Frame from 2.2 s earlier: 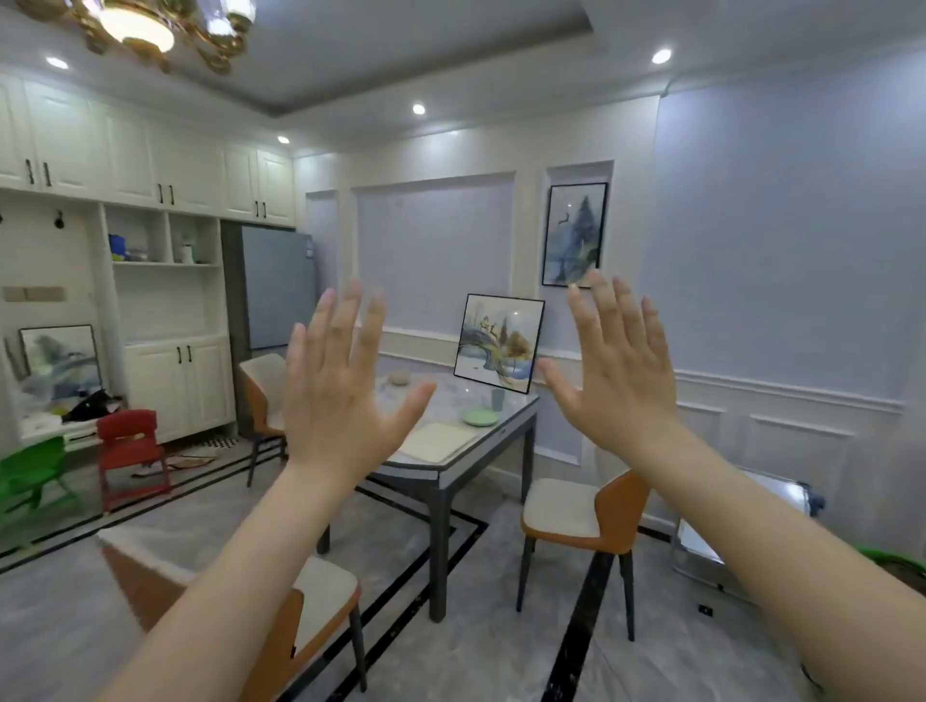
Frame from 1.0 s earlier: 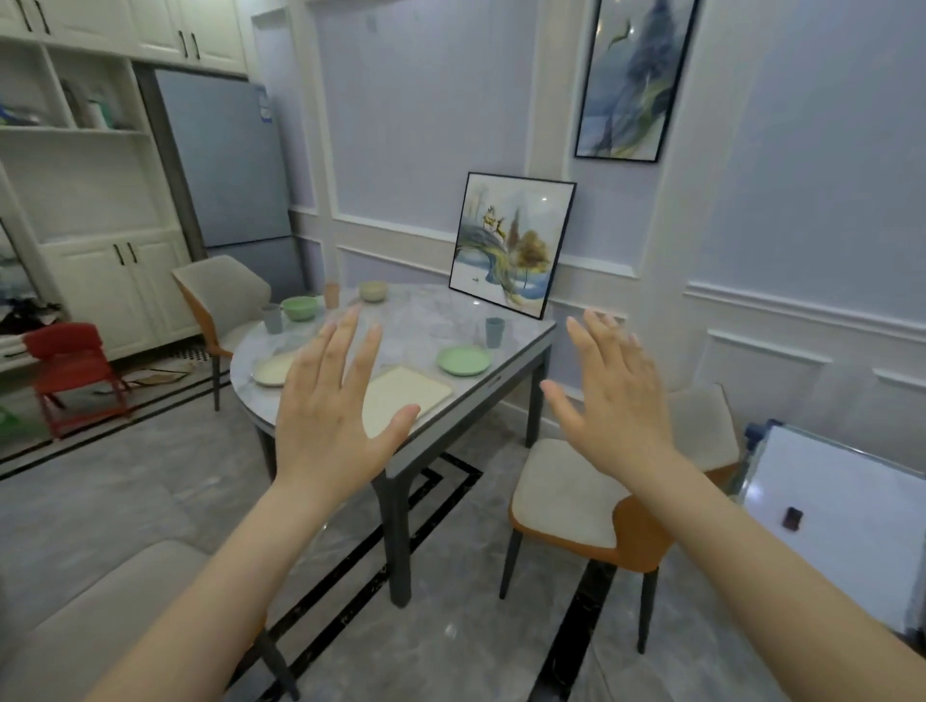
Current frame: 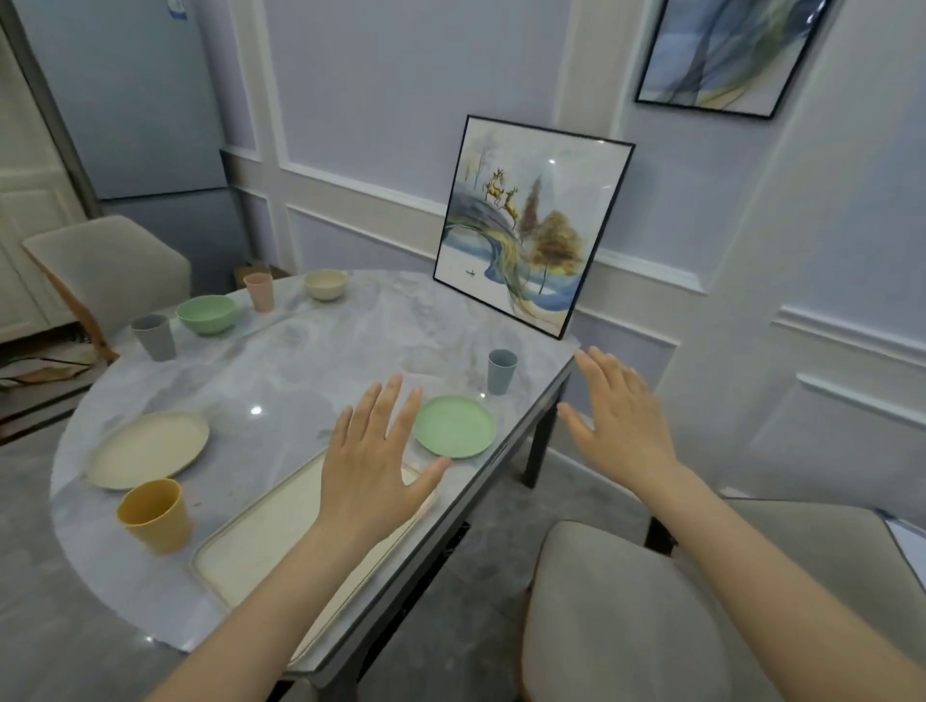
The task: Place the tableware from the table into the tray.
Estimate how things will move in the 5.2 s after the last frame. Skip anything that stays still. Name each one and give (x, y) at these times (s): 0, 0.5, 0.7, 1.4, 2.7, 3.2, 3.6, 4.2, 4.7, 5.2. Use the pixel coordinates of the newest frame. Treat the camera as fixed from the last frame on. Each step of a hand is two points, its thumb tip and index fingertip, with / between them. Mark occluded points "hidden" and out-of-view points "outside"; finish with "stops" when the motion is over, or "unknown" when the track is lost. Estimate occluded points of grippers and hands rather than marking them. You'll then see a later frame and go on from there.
green plate: (454, 426) (454, 426) (454, 426) (454, 427) (370, 442) (318, 540) (305, 564) stops
blue-gray cup: (501, 371) (501, 371) (501, 371) (497, 369) (417, 372) (358, 418) (341, 437) (340, 449) stops
left hand: (445, 455)/(415, 395) (444, 391)/(444, 382) (437, 406)/(436, 404) (434, 446)/(419, 441) (333, 477)/(316, 473) (266, 582)/(253, 576) (251, 610)/(241, 607) (253, 605)/(246, 610) (249, 601)/(238, 602) (218, 512)/(206, 507)
right hand: (562, 403)/(581, 350) (533, 349)/(535, 323) (520, 355)/(521, 332) (491, 360)/(501, 338) (413, 361)/(411, 334) (346, 414)/(344, 378) (326, 440)/(331, 402) (326, 448)/(334, 423) (333, 453)/(339, 416) (338, 397)/(349, 374)

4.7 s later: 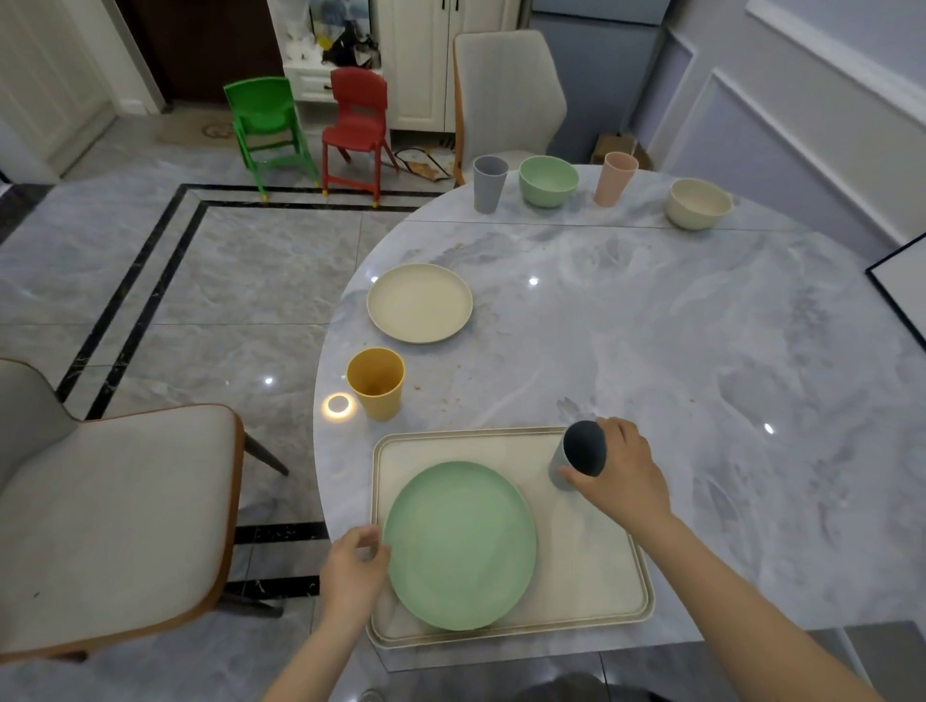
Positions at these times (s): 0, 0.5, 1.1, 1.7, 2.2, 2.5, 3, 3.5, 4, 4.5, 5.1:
beige plate: (420, 302) (420, 302) (420, 302) (420, 302) (420, 302) (420, 302) (420, 302) (420, 304) (436, 312) (472, 346) (474, 498)
yellow cup: (376, 382) (376, 382) (376, 382) (376, 382) (376, 382) (376, 382) (376, 382) (412, 373) (456, 363) (607, 396) (649, 447)
left hand: (386, 546)/(380, 533) (403, 460)/(401, 436) (420, 411)/(433, 371) (282, 511)/(310, 456) (216, 364)/(243, 346) (288, 321)/(307, 314) (360, 318)/(361, 306) (381, 319)/(374, 332) (385, 319)/(390, 326) (408, 338)/(408, 353) (413, 451)/(403, 471)
right hand: (560, 466)/(599, 421) (620, 423)/(658, 393) (707, 530)/(764, 500) (624, 619)/(661, 573) (451, 474)/(482, 437) (389, 399)/(424, 367) (339, 394)/(392, 340) (376, 371)/(428, 339) (422, 358)/(477, 332) (574, 380)/(669, 368) (628, 430)/(716, 420)

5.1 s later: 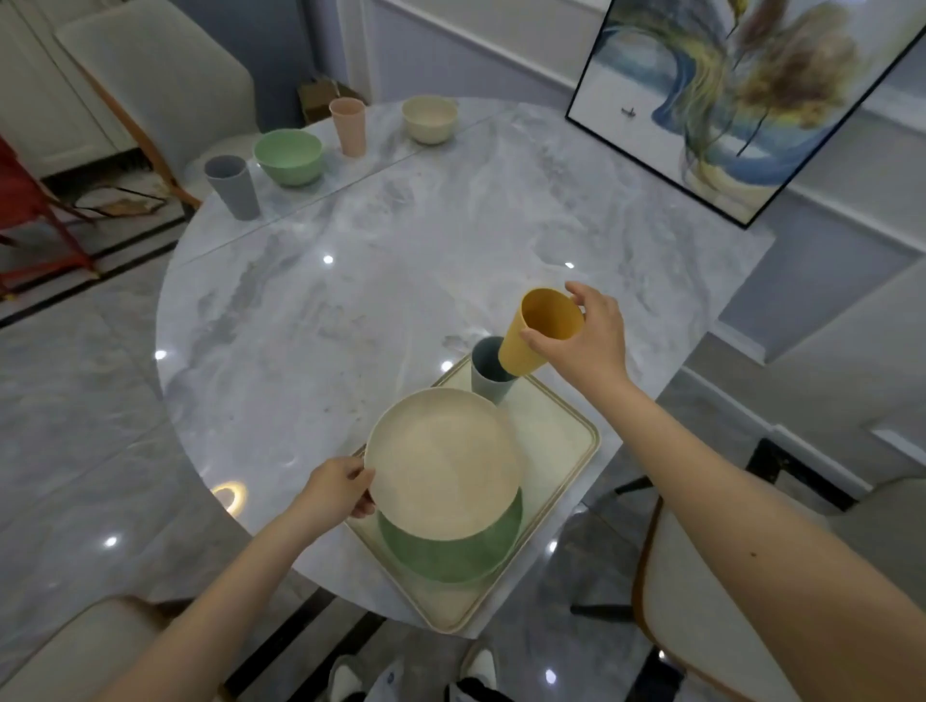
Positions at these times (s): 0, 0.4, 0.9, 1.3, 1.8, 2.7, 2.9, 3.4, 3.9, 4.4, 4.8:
blue-gray cup: (492, 371) (492, 371) (492, 371) (492, 371) (492, 371) (491, 392) (485, 394) (458, 380) (422, 324) (404, 288) (386, 281)
beige plate: (444, 463) (459, 500) (453, 505) (452, 505) (452, 505) (446, 505) (428, 503) (384, 485) (328, 407) (286, 348) (261, 347)
yellow cup: (540, 329) (521, 332) (502, 348) (496, 357) (500, 358) (498, 360) (496, 362) (463, 347) (428, 289) (416, 254) (394, 236)
cream rectangular tray: (472, 486) (472, 486) (472, 486) (472, 486) (472, 486) (459, 486) (451, 482) (419, 462) (371, 394) (332, 347) (312, 344)
left hand: (366, 470)/(371, 493) (382, 491)/(376, 511) (390, 487)/(378, 470) (382, 480)/(393, 466) (372, 469)/(374, 454) (364, 503)/(330, 478) (343, 493)/(315, 465) (299, 460)/(285, 428) (250, 367)/(240, 341) (221, 288)/(228, 265) (204, 291)/(214, 273)
right hand: (522, 326)/(568, 279) (503, 330)/(542, 285) (481, 361)/(514, 312) (477, 375)/(511, 327) (532, 335)/(553, 321) (519, 421)/(527, 386) (521, 416)/(529, 388) (500, 398)/(508, 370) (459, 344)/(473, 323) (428, 314)/(450, 308) (413, 298)/(412, 300)

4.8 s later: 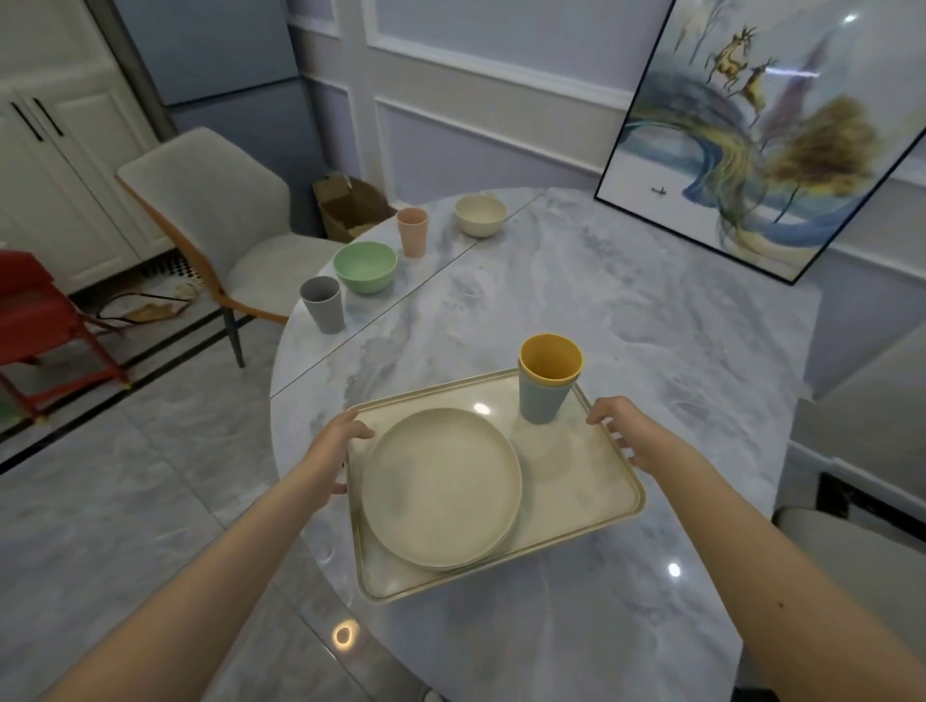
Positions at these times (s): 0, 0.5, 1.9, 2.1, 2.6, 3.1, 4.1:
blue-gray cup: (543, 400) (477, 381) (484, 365) (469, 374) (445, 412) stops
beige plate: (441, 486) (383, 460) (380, 399) (366, 391) (347, 395) (348, 408) (348, 408)
yellow cup: (550, 358) (478, 341) (486, 325) (469, 335) (441, 375) (435, 371) (435, 371)
cream rectangular tray: (489, 476) (424, 454) (421, 408) (403, 405) (375, 417) (384, 421) (384, 421)
left hand: (370, 433)/(364, 409) (315, 406)/(317, 388) (351, 346)/(358, 332) (347, 337)/(359, 325) (351, 343)/(366, 331) (357, 333)/(369, 319) (302, 227)/(308, 230)
right hand: (585, 419)/(587, 421) (506, 399)/(513, 406) (509, 385)/(521, 392) (487, 397)/(498, 408) (441, 443)/(456, 453) (476, 449)/(488, 459) (346, 263)/(359, 257)

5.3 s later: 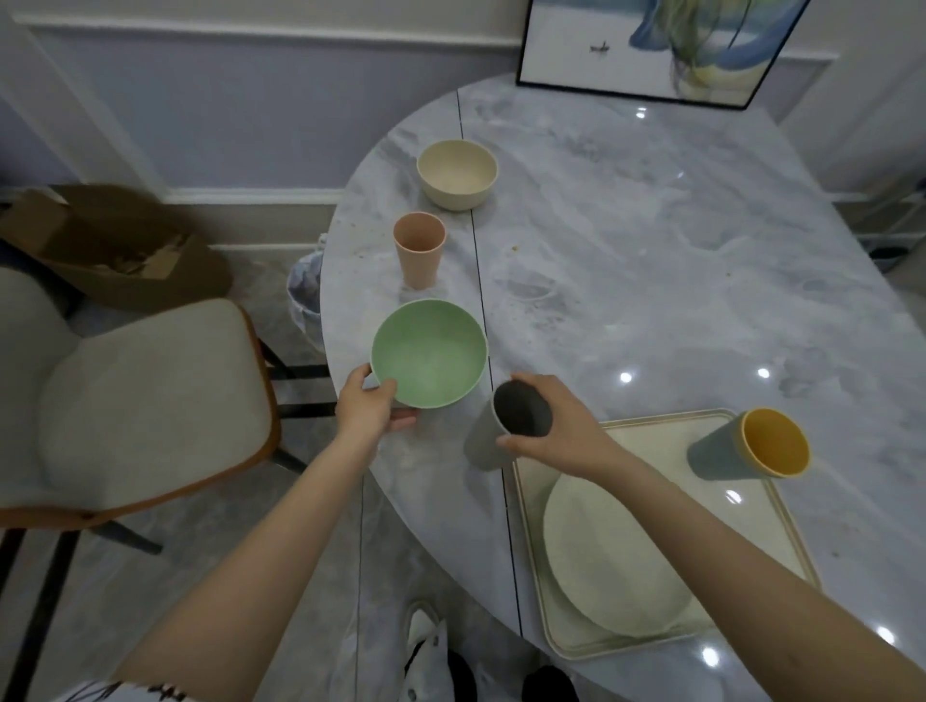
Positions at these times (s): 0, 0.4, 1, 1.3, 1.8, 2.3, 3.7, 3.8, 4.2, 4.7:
blue-gray cup: (719, 453) (719, 453) (719, 453) (719, 453) (719, 453) (719, 453) (692, 445) (683, 440) (619, 416) (568, 422)
beige plate: (613, 557) (613, 557) (613, 557) (613, 557) (613, 557) (613, 557) (586, 595) (577, 590) (492, 550) (406, 509)
yellow cup: (773, 443) (773, 443) (773, 443) (773, 443) (773, 443) (773, 443) (719, 440) (708, 435) (635, 407) (579, 411)
cream rectangular tray: (663, 533) (663, 533) (663, 533) (663, 533) (663, 533) (663, 533) (640, 514) (632, 507) (561, 478) (490, 464)
green bowl: (430, 353) (478, 386) (637, 528) (654, 553) (644, 540) (638, 533) (602, 519) (593, 515) (508, 473) (434, 435)
gray cup: (508, 423) (653, 383) (882, 400) (840, 433) (784, 441) (799, 444) (741, 412) (732, 405) (657, 377) (606, 386)
left hand: (390, 384)/(377, 363) (429, 421)/(420, 392) (577, 545)/(581, 512) (600, 570)/(595, 524) (590, 560)/(580, 503) (551, 520)/(551, 517) (494, 481)/(493, 486) (484, 475)/(484, 481) (403, 420)/(412, 434) (356, 356)/(374, 378)
right hand: (496, 438)/(512, 372) (667, 370)/(685, 331) (900, 380)/(909, 335) (822, 442)/(823, 378) (761, 466)/(769, 396) (831, 420)/(805, 391) (775, 450)/(760, 458) (766, 442)/(749, 451) (705, 426)/(687, 436) (646, 457)/(625, 459)

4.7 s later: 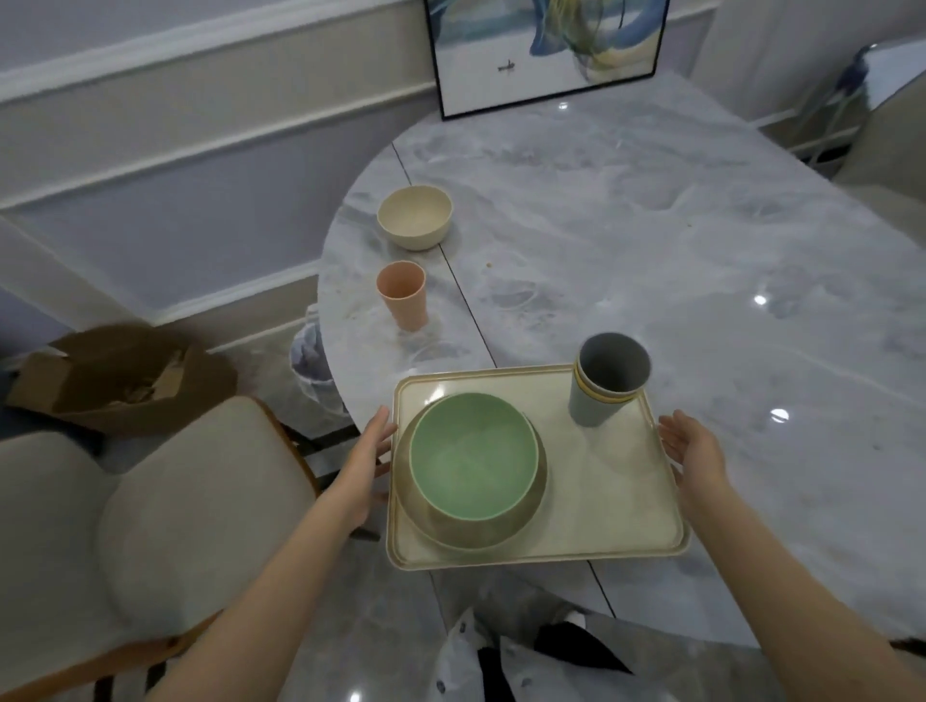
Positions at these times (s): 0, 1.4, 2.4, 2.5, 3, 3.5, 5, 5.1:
blue-gray cup: (590, 407) (571, 414) (578, 417) stops
beige plate: (469, 534) (435, 479) (449, 475) stops
yellow cup: (596, 394) (573, 401) (581, 393) (582, 392) (582, 392) (582, 392) hidden hidden
cream rectangular tray: (532, 468) (501, 431) stops
green bowl: (473, 456) (454, 389) (452, 390) (452, 390) (452, 390) (452, 390) hidden hidden
gray cup: (612, 363) (604, 390) (600, 383) (600, 383) (600, 383) (600, 383) hidden hidden
beige bowl: (415, 217) (415, 217) (415, 217) (415, 217) (419, 214) (410, 212) (453, 395) (453, 395)
pink cup: (404, 294) (404, 294) (404, 294) (404, 294) (404, 294) (398, 283) (591, 373) (587, 379)
left hand: (382, 408)/(403, 422) (418, 325)/(431, 341) (347, 254)/(354, 258) (354, 237)/(359, 241) (393, 221)/(386, 217) (378, 234)/(378, 218) (406, 386)/(413, 364) (409, 372)/(415, 361)
right hand: (671, 416)/(652, 424) (622, 459)/(614, 456) (465, 249)/(468, 237) (418, 264)/(431, 245) (379, 302)/(402, 254) (373, 284)/(406, 243) (550, 386)/(604, 329) (546, 387)/(598, 339)

